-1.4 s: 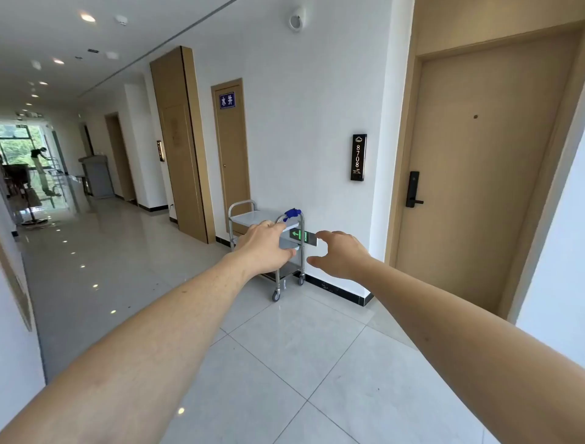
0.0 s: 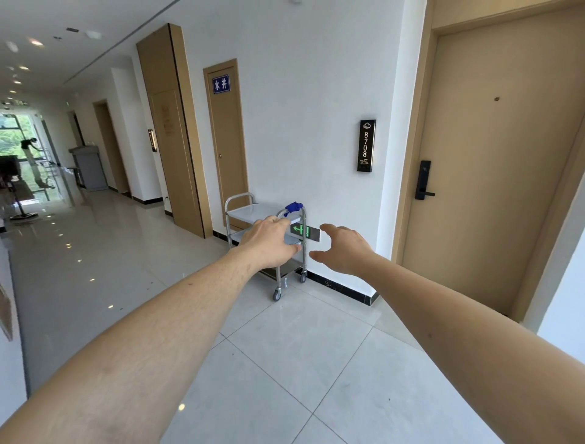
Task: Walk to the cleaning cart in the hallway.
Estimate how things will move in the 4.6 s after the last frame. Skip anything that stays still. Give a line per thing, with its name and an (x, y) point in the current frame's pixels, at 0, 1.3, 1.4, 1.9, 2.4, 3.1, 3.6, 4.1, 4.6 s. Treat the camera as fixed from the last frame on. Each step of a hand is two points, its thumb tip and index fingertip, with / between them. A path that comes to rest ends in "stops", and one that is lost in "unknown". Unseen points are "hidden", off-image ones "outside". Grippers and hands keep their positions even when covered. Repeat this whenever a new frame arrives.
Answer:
left hand: (300, 244)/(288, 221) (290, 195)/(285, 183) (284, 193)/(279, 183) (282, 189)/(278, 180) (299, 177)/(294, 170) (293, 176)/(289, 171) (280, 169)/(277, 164) (283, 177)/(280, 173) (287, 187)/(283, 184)
right hand: (311, 250)/(320, 228) (296, 201)/(304, 189) (291, 199)/(299, 187) (287, 194)/(293, 186) (304, 181)/(309, 173) (299, 179)/(304, 172) (286, 174)/(291, 169) (286, 180)/(290, 176) (292, 190)/(295, 189)

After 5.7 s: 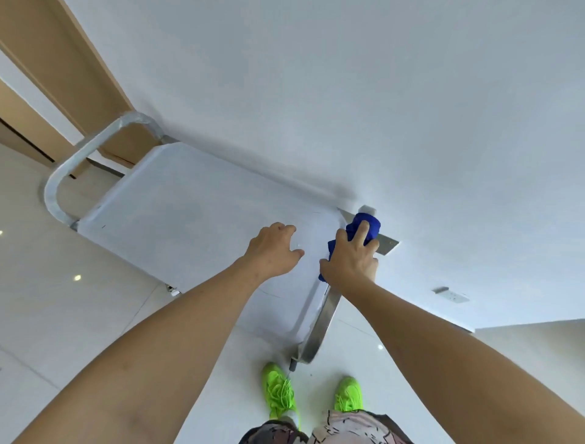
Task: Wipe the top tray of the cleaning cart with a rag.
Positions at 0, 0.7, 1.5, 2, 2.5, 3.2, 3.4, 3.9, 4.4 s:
blue rag: (356, 236) (348, 242) (262, 284) (279, 283) (277, 292) (302, 258) (310, 244) (328, 215) (324, 229)
left hand: (301, 248)/(291, 225) (301, 247)/(300, 225) (216, 266)/(231, 242) (233, 266)/(241, 242) (248, 265)/(253, 242) (275, 231)/(282, 214) (277, 223)/(284, 205) stops
right hand: (325, 263)/(341, 240) (333, 256)/(344, 242) (244, 296)/(256, 282) (252, 301)/(264, 285) (238, 295)/(263, 279) (272, 256)/(291, 244) (282, 241)/(300, 230) (301, 212)/(319, 203) (296, 226)/(314, 219)

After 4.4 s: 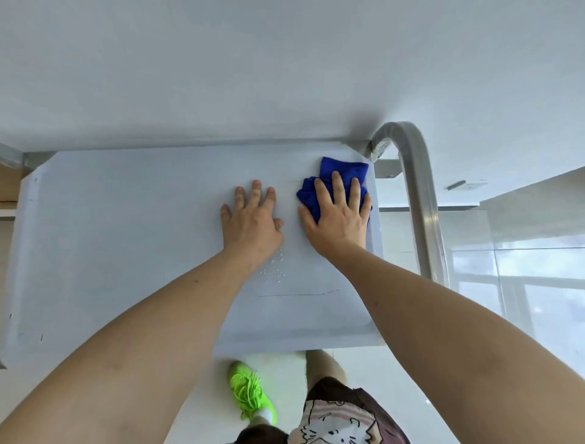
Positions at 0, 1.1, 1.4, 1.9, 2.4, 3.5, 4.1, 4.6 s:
blue rag: (336, 189) (261, 323) (267, 268) (268, 198) (264, 192) (199, 321) (195, 208) (178, 179)
left hand: (278, 217)/(267, 186) (204, 314)/(194, 275) (207, 283)/(198, 250) (227, 281)/(203, 253) (226, 284)/(203, 251) (139, 297)/(127, 257) (150, 254)/(137, 216) (146, 257)/(134, 218)
right hand: (304, 205)/(320, 182) (220, 340)/(238, 305) (229, 281)/(248, 249) (231, 211)/(249, 185) (232, 207)/(247, 182) (153, 337)/(182, 299) (158, 223)/(178, 195) (141, 193)/(162, 169)

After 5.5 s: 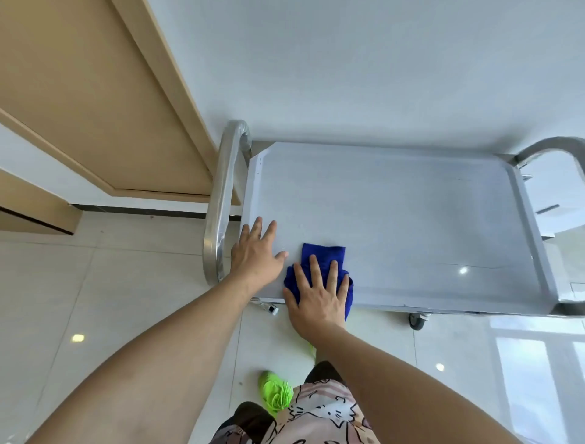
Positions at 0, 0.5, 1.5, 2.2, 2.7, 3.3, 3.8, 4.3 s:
blue rag: (320, 276) (301, 215) (276, 199) (277, 278) (310, 272) (432, 260) (515, 265) (503, 238)
left hand: (285, 248)/(271, 217) (269, 240)/(254, 217) (273, 256)/(273, 242) (248, 320)/(245, 299) (301, 304)/(296, 285) (400, 284)/(391, 263) (469, 292)/(462, 271) (440, 289)/(436, 278)
right hand: (287, 285)/(298, 261) (275, 225)/(280, 206) (258, 213)/(261, 197) (259, 309)/(260, 276) (302, 299)/(297, 266) (419, 264)/(430, 241) (508, 264)/(526, 252) (480, 225)/(503, 221)

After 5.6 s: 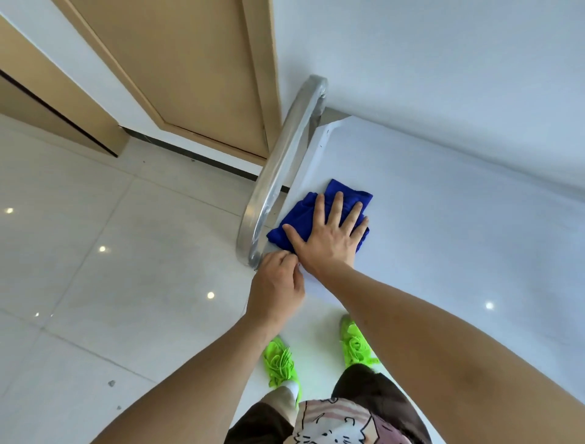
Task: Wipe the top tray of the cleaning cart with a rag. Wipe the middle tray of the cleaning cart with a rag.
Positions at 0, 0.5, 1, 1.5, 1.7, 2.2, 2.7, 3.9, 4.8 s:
blue rag: (323, 218) (333, 185) (446, 200) (580, 258) outside outside (461, 178) (323, 239) (322, 346)
left hand: (292, 269)/(295, 273) (323, 246)/(330, 233) (408, 248)/(406, 229) (506, 274)/(499, 247) (498, 271)/(494, 248) (510, 269)/(499, 245) (418, 233)/(404, 215) (284, 313)/(287, 301) (279, 365)/(288, 340)
right hand: (287, 222)/(323, 196) (307, 191)/(328, 163) (422, 200)/(447, 179) (555, 247)/outside (575, 246)/outside (575, 207)/outside (437, 174)/(459, 159) (289, 251)/(317, 215) (330, 361)/(331, 336)

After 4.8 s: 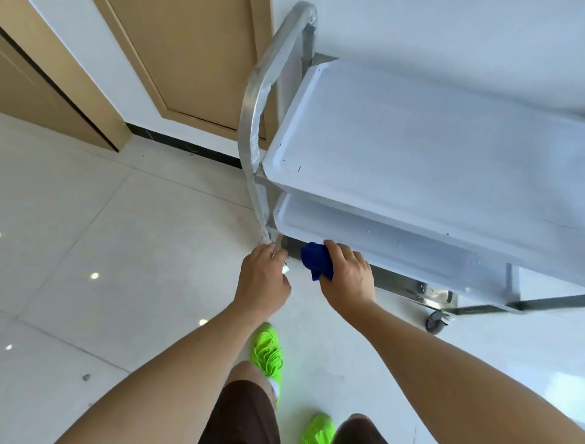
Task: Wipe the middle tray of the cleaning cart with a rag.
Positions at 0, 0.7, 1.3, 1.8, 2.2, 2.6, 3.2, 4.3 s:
blue rag: (318, 260) (324, 232) (325, 214) (325, 190) (325, 159) (327, 154) (329, 192) (376, 209)
left hand: (274, 275)/(283, 253) (299, 223)/(296, 211) (295, 212)/(294, 205) (296, 202)/(294, 195) (299, 203)/(293, 194) (299, 203)/(296, 196) (293, 204)/(292, 197) (345, 217)/(339, 215)
right hand: (328, 274)/(328, 249) (301, 238)/(311, 217) (302, 209)/(309, 205) (302, 188)/(305, 178) (307, 156)/(312, 152) (309, 149)/(314, 150) (309, 189)/(313, 183) (354, 201)/(363, 194)

